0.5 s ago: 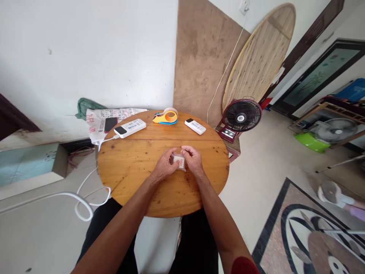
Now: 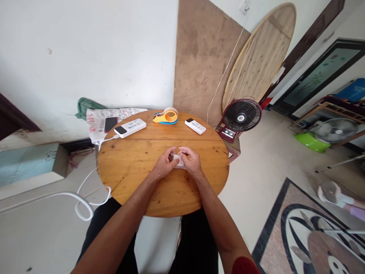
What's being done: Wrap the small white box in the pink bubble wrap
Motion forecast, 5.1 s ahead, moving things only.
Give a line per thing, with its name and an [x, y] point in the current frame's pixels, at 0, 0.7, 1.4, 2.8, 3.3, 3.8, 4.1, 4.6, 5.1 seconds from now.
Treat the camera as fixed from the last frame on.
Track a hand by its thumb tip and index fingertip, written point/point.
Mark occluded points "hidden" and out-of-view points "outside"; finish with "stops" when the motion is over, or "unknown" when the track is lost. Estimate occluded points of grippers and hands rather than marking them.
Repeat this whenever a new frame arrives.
left hand: [179, 159]/[177, 149] [179, 158]/[177, 151] [178, 158]/[177, 152] [177, 157]/[178, 156] stops
right hand: [181, 153]/[179, 149] [180, 155]/[176, 152] [180, 155]/[176, 152] [179, 156]/[174, 153] [180, 158]/[174, 154] [180, 157]/[174, 155] [180, 158]/[174, 155] [184, 154]/[179, 153] [184, 154]/[178, 152]

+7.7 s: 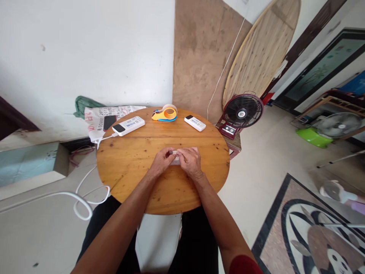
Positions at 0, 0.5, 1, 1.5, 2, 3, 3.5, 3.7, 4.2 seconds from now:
right hand: [180, 154]/[176, 152] [185, 151]/[179, 148] [184, 151]/[179, 149] [183, 152]/[179, 151] [187, 149]/[183, 147] [183, 152]/[180, 148] stops

